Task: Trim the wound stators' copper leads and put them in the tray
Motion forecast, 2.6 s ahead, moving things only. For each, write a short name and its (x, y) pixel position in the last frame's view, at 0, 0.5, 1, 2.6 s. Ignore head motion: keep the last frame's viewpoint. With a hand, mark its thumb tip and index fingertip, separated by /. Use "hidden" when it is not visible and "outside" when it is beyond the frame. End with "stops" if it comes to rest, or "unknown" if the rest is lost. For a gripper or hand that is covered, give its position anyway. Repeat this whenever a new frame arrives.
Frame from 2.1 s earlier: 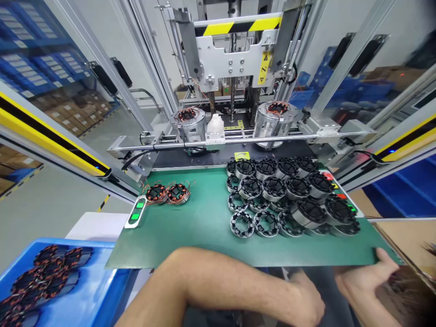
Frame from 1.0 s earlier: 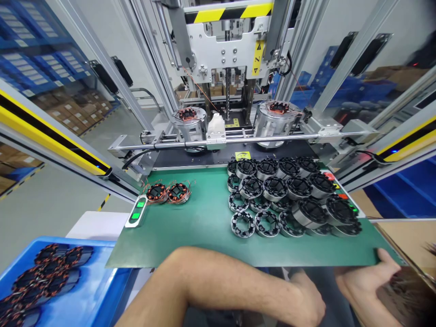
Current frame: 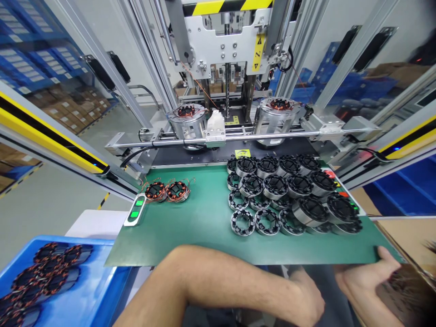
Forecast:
left hand: (306, 310)/(307, 311) (304, 310)/(306, 312) (304, 310)/(306, 313) outside
right hand: (380, 252)/(384, 244) (382, 253)/(379, 246) (382, 252)/(379, 245) outside

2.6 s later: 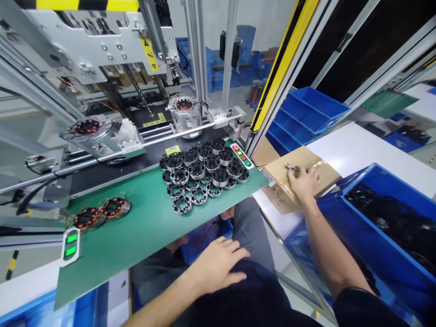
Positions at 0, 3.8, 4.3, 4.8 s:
blue-handled cutting pliers: (293, 170) (191, 106) (297, 171) (298, 174)
right hand: (290, 171)/(296, 168) (199, 123)/(198, 108) (295, 174)/(300, 170) (192, 116)/(184, 103)

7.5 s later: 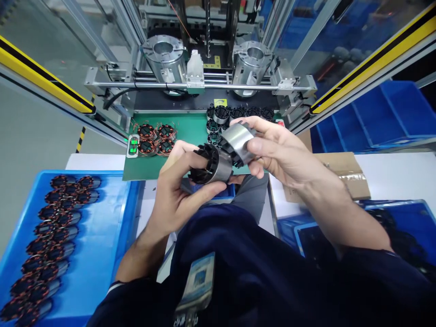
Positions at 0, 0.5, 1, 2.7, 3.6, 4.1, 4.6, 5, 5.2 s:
unwound steel stator core: (238, 144) (230, 144) (259, 34) (255, 49) stops
unwound steel stator core: (212, 165) (205, 165) (195, 189) (174, 179) (187, 175) (183, 169) (186, 187) (187, 179) (189, 173)
left hand: (225, 193)/(210, 176) (215, 190)/(204, 174) (192, 188)/(189, 178) (122, 178)/(182, 164) (137, 167)/(198, 158) (157, 154)/(198, 155) (172, 174)/(195, 173) (174, 166)/(197, 167) (173, 159)/(195, 159)
right hand: (246, 142)/(230, 124) (230, 146)/(219, 130) (250, 53)/(257, 23) unknown

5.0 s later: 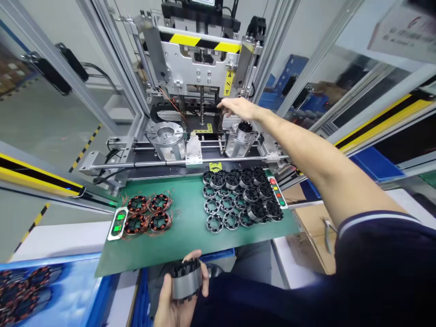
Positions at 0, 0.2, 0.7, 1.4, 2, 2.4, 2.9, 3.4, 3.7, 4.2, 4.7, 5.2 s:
copper-wound stator: (136, 224) (136, 224) (136, 224) (136, 224) (136, 224) (136, 224) (136, 224) (136, 224) (136, 225) (69, 307) outside outside
unwound steel stator core: (186, 280) (188, 269) (185, 239) (155, 132) (164, 126) (166, 125) (165, 128) (165, 132) (165, 132) (165, 132) (165, 132) hidden
left hand: (171, 265)/(197, 254) (170, 255)/(195, 242) (173, 223)/(196, 235) (116, 263)/(116, 245) (139, 238)/(126, 235) (140, 238)/(130, 235) (139, 242)/(125, 240) (125, 249)/(112, 246) (147, 232)/(128, 219) (81, 295)/(98, 264) outside/(183, 321) outside/(209, 311)
right hand: (220, 102)/(217, 111) (217, 120)/(218, 120) (179, 238)/(161, 233) (158, 148)/(155, 126) (167, 139)/(158, 123) (169, 139)/(160, 123) (121, 126)/(132, 125) (138, 119)/(138, 112) (244, 146)/(245, 127) (295, 191)/(290, 175) (288, 215)/(281, 203) outside

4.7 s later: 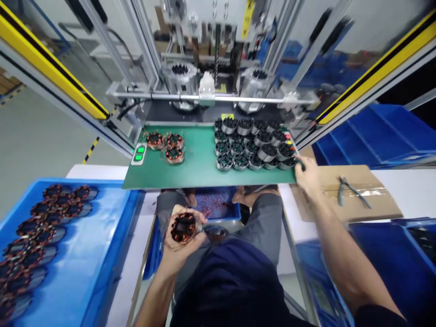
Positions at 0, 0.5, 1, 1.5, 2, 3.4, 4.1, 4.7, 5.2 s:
copper-wound stator: (185, 227) (210, 230) (204, 226) (216, 225) (215, 221) (217, 242) (211, 230) (224, 242) (234, 238)
left hand: (203, 233)/(191, 218) (229, 249)/(214, 211) (223, 245)/(215, 220) (234, 232)/(221, 209) (218, 222)/(229, 215) (235, 257)/(222, 226) (231, 239)/(217, 218) (240, 259)/(232, 225) (232, 251)/(223, 233)
right hand: (298, 163)/(292, 155) (229, 234)/(219, 226) (243, 244)/(241, 244) (239, 234)/(234, 221) (230, 246)/(233, 239) (250, 237)/(249, 231) (248, 222)/(242, 217) (239, 233)/(245, 239) (242, 235)/(252, 246)

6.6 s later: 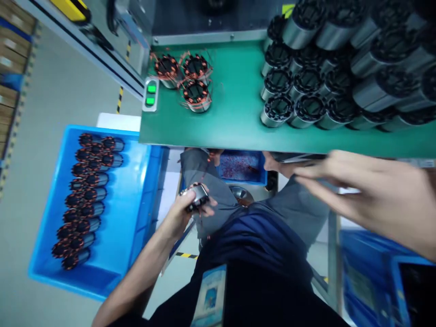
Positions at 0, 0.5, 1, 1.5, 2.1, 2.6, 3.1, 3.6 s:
copper-wound stator: (196, 196) (158, 180) (238, 118) stops
copper-wound stator: (197, 95) (195, 112) (258, 219) (246, 221) (253, 206) (262, 217) (252, 202) (251, 212)
left hand: (197, 191)/(209, 194) (170, 186)/(160, 168) (250, 146)/(232, 106) (280, 259)/(264, 177) (266, 215)/(261, 197) (281, 241)/(266, 195) (266, 213)/(268, 193) (276, 232)/(265, 206)

